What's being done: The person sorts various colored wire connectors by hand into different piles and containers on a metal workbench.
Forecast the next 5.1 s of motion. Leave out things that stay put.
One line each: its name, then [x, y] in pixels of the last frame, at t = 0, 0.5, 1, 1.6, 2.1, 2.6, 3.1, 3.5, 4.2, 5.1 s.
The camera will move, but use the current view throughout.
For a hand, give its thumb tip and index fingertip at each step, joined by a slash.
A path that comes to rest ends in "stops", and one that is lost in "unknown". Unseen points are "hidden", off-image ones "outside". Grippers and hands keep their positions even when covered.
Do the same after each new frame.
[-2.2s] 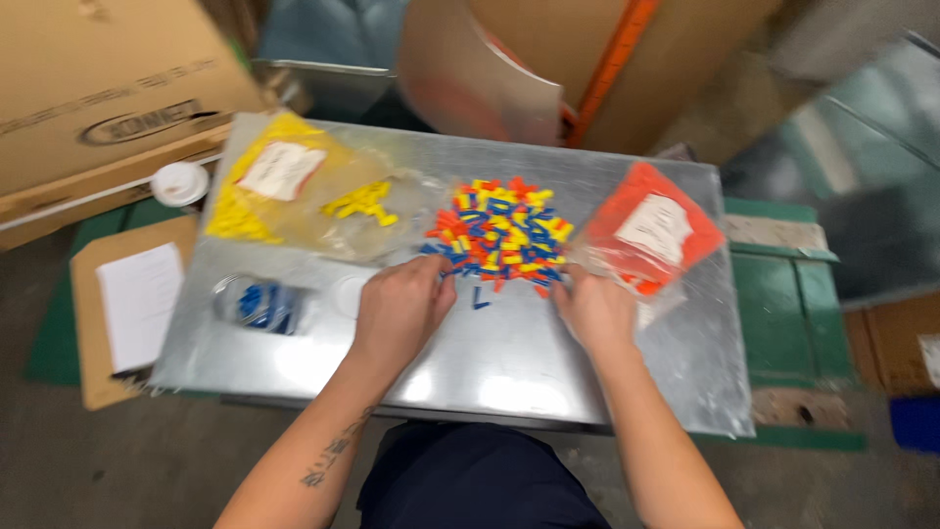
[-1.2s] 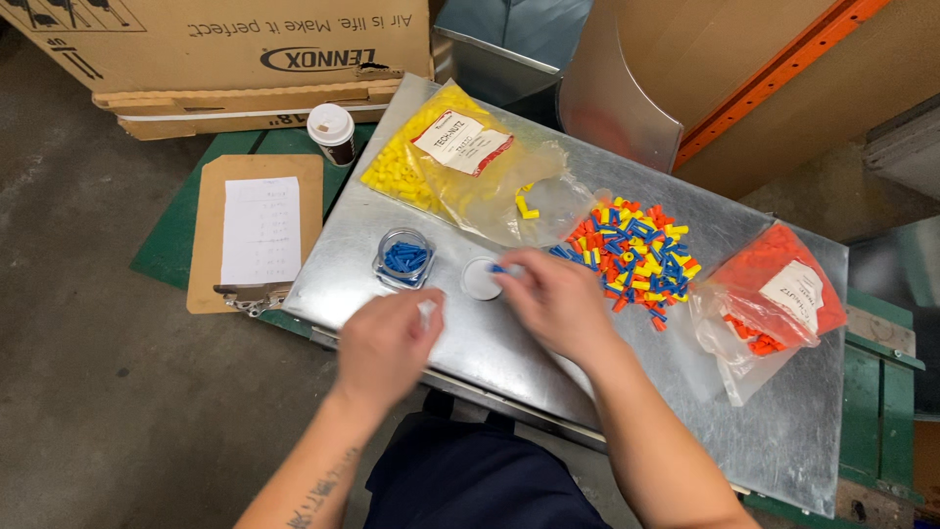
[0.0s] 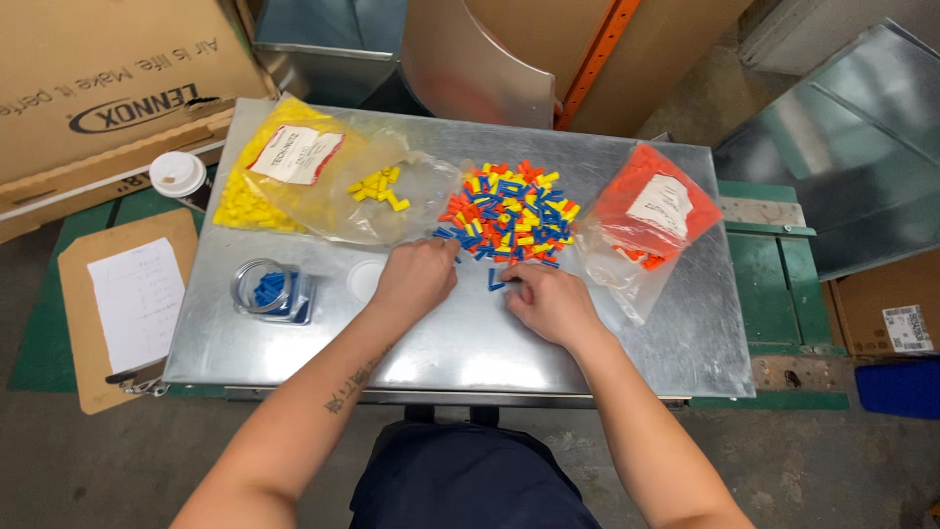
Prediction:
blue wire connector: [457, 260] [375, 274] hidden hidden hidden hidden hidden hidden hidden hidden
blue wire connector: [498, 287] [494, 290] [342, 276] hidden hidden hidden hidden hidden hidden hidden
blue wire connector: [492, 276] [492, 276] [492, 276] [492, 276] [397, 278] [260, 279] hidden hidden hidden hidden
blue wire connector: hidden hidden hidden hidden hidden hidden [549, 234] [484, 218] hidden hidden
left hand: [448, 271]/[449, 260] [383, 280]/[371, 278] [242, 288]/[228, 273] [420, 315]/[416, 307] [491, 280]/[482, 278] [277, 270]/[267, 275] [276, 280]/[274, 282] [249, 292]/[250, 286] [354, 301]/[354, 292] [427, 256]/[418, 248]
right hand: [514, 297]/[508, 281] [503, 296]/[498, 288] [348, 277]/[345, 269] [331, 293]/[329, 281] [565, 327]/[563, 319] [565, 239]/[562, 226] [553, 240]/[554, 227] [486, 230]/[484, 216] [381, 308]/[374, 294] [566, 275]/[564, 266]

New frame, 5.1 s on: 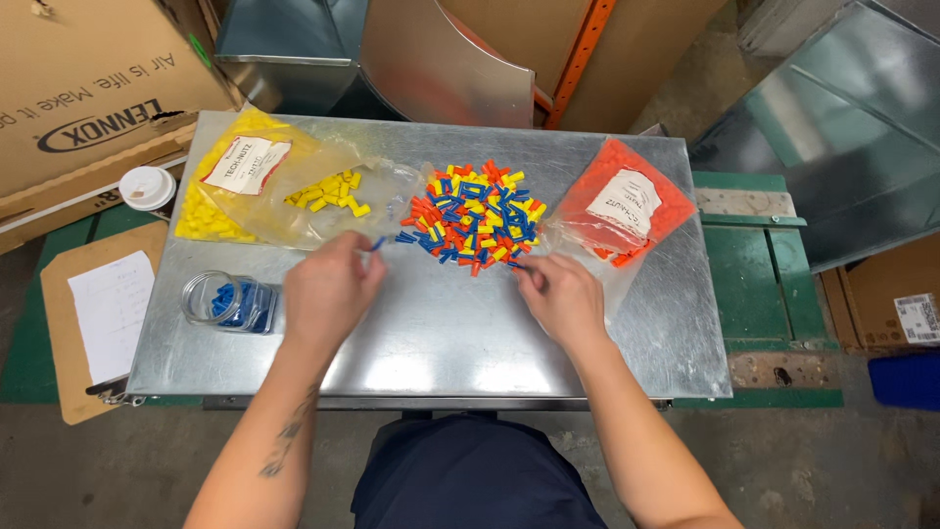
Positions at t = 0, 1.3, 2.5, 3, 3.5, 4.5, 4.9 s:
blue wire connector: [519, 266] [228, 280] hidden hidden hidden hidden hidden
blue wire connector: hidden hidden [406, 241] [380, 254] [185, 322] hidden hidden
orange wire connector: hidden hidden hidden hidden hidden [472, 266] [514, 270]
left hand: [376, 263]/[367, 255] [144, 335]/[137, 329] [398, 253]/[392, 244] [374, 268]/[365, 263] [193, 321]/[184, 322] [467, 293]/[463, 284] [475, 277]/[467, 275]
right hand: [523, 277]/[520, 268] [246, 282]/[232, 269] [543, 332]/[540, 322] [519, 315]/[516, 305] [421, 306]/[415, 298] [528, 289]/[531, 279] [583, 270]/[586, 263]

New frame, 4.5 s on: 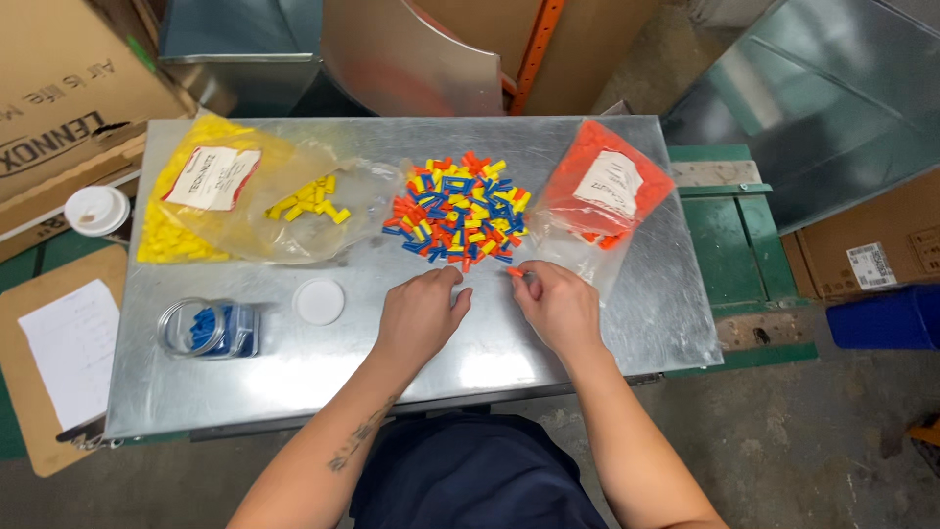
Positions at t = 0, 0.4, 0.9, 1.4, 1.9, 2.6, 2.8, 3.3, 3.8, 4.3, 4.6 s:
orange wire connector: [466, 266] [509, 267] [571, 268] hidden hidden hidden hidden hidden hidden hidden hidden
orange wire connector: hidden hidden hidden hidden [481, 266] [483, 294] [502, 292] hidden hidden hidden hidden
orange wire connector: hidden hidden hidden hidden [502, 253] [576, 244] hidden hidden hidden hidden hidden
orange wire connector: hidden hidden hidden hidden hidden [460, 264] [460, 264] [467, 261] [468, 275] [472, 304] [563, 264]
orange wire connector: hidden hidden hidden hidden hidden hidden hidden hidden hidden [523, 245] [596, 256]
left hand: [463, 294]/[457, 285] [468, 276]/[459, 274] [533, 278]/[527, 271] [481, 275]/[477, 265] [478, 275]/[472, 272] [483, 307]/[474, 304] [498, 302]/[492, 299] [473, 275]/[470, 260] [465, 286]/[460, 281] [473, 313]/[466, 309] [558, 272]/[554, 263]
right hand: [523, 283]/[524, 272] [575, 259]/[577, 251] [566, 277]/[564, 267] [546, 266]/[543, 261] [509, 259]/[511, 254] [569, 258]/[571, 248] [524, 300]/[515, 276] [577, 262]/[584, 253] [512, 268]/[514, 254] [534, 266]/[540, 253] [596, 266]/[603, 253]

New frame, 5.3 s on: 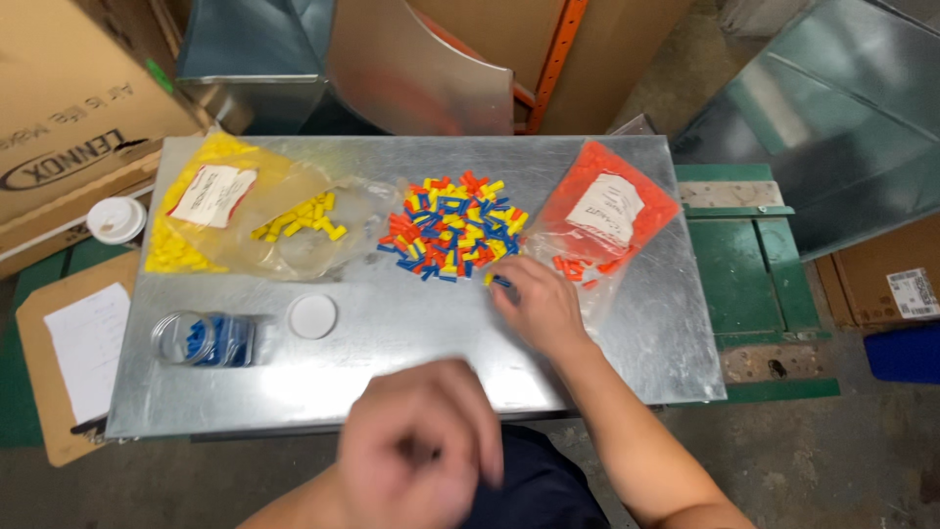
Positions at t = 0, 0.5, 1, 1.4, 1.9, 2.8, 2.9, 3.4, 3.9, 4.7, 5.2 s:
yellow wire connector: hidden [475, 254] [467, 252] [325, 232] hidden hidden hidden hidden hidden hidden hidden
yellow wire connector: hidden hidden hidden hidden hidden [480, 224] [476, 215] [349, 225] hidden hidden hidden
blue wire connector: hidden hidden hidden hidden hidden hidden hidden hidden [382, 252] [329, 270] [163, 347]
right hand: [498, 286]/[493, 272] [467, 263]/[469, 252] [467, 262]/[476, 252] [335, 236]/[340, 228] [436, 217]/[431, 214] [488, 235]/[489, 220] [483, 228]/[484, 213] [358, 232]/[360, 225] [366, 225]/[359, 215] [434, 287]/[426, 276] [418, 286]/[417, 280]

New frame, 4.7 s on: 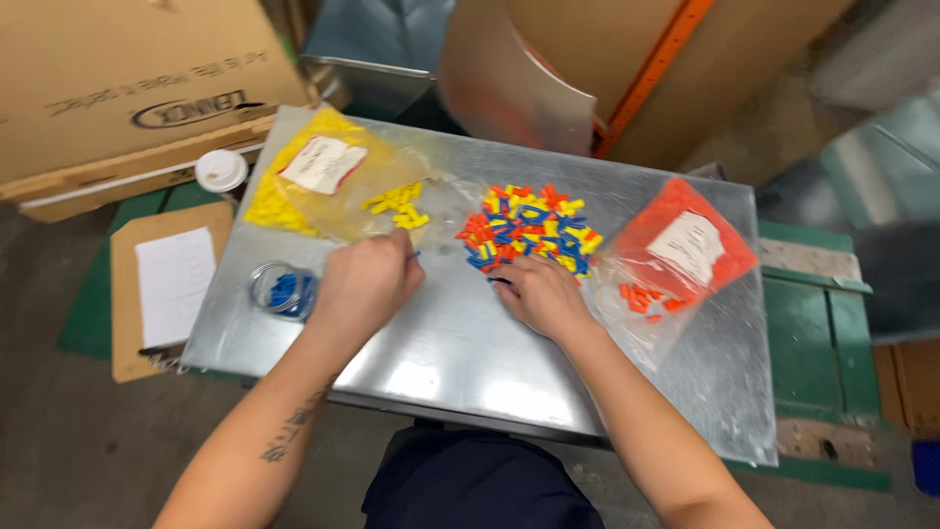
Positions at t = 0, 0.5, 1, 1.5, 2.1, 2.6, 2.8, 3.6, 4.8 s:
bag of orange wire connectors: [673, 262] [673, 262] [673, 262] [673, 262] [673, 262] [673, 262] [673, 262] [673, 262] [688, 244]
blue wire connector: [416, 254] [260, 294] hidden hidden hidden hidden hidden hidden hidden
blue wire connector: [498, 281] [485, 282] [273, 273] hidden hidden hidden hidden hidden hidden
orange wire connector: hidden hidden hidden hidden hidden hidden [506, 271] [646, 296] hidden
left hand: [407, 266]/[397, 262] [261, 292]/[256, 291] [212, 313]/[204, 302] [368, 317]/[361, 309] [488, 279]/[480, 271] [486, 281]/[479, 272] [504, 281]/[502, 271] [631, 306]/[629, 299] [482, 328]/[483, 324]
right hand: [502, 290]/[496, 279] [487, 287]/[486, 281] [279, 280]/[284, 273] [354, 296]/[351, 286] [556, 304]/[558, 294] [533, 275]/[543, 275] [552, 282]/[563, 280] [652, 321]/[657, 316] [649, 259]/[678, 205]

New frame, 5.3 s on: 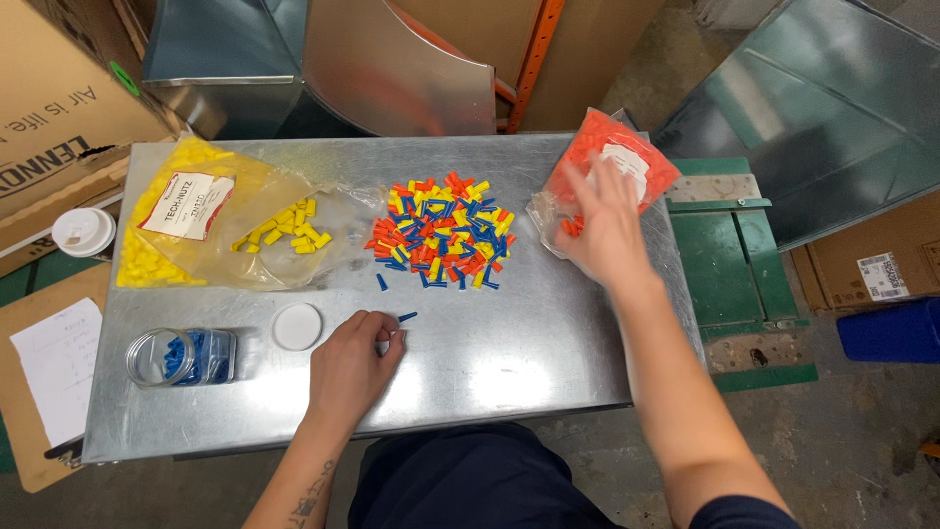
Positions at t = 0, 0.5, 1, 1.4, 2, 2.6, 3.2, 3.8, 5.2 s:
blue wire connector: [407, 316] [408, 314] [399, 317] [397, 320] [102, 387] hidden hidden hidden hidden
orange wire connector: hidden [506, 272] [581, 242] hidden hidden hidden hidden hidden hidden
blue wire connector: hidden hidden [487, 293] [488, 288] [391, 316] [133, 368] hidden hidden hidden
blue wire connector: [382, 281] [382, 281] [382, 281] [382, 281] [382, 281] [382, 281] [324, 290] [240, 303] hidden
blue wire connector: hidden hidden hidden hidden hidden hidden [415, 287] [504, 274] hidden
left hand: [400, 335]/[393, 331] [403, 319]/[397, 316] [407, 320]/[401, 313] [395, 324]/[392, 321] [149, 368]/[138, 368] [233, 421]/[230, 412] [393, 280]/[373, 271] [255, 320]/[235, 321] [296, 432]/[297, 433]
right hand: [557, 236]/[560, 177] [501, 276]/[505, 269] [576, 254]/[578, 244] [496, 295]/[496, 284] [406, 317]/[407, 309] [149, 361]/[158, 352] [415, 301]/[409, 288] [493, 278]/[498, 276] [140, 362]/[160, 348]

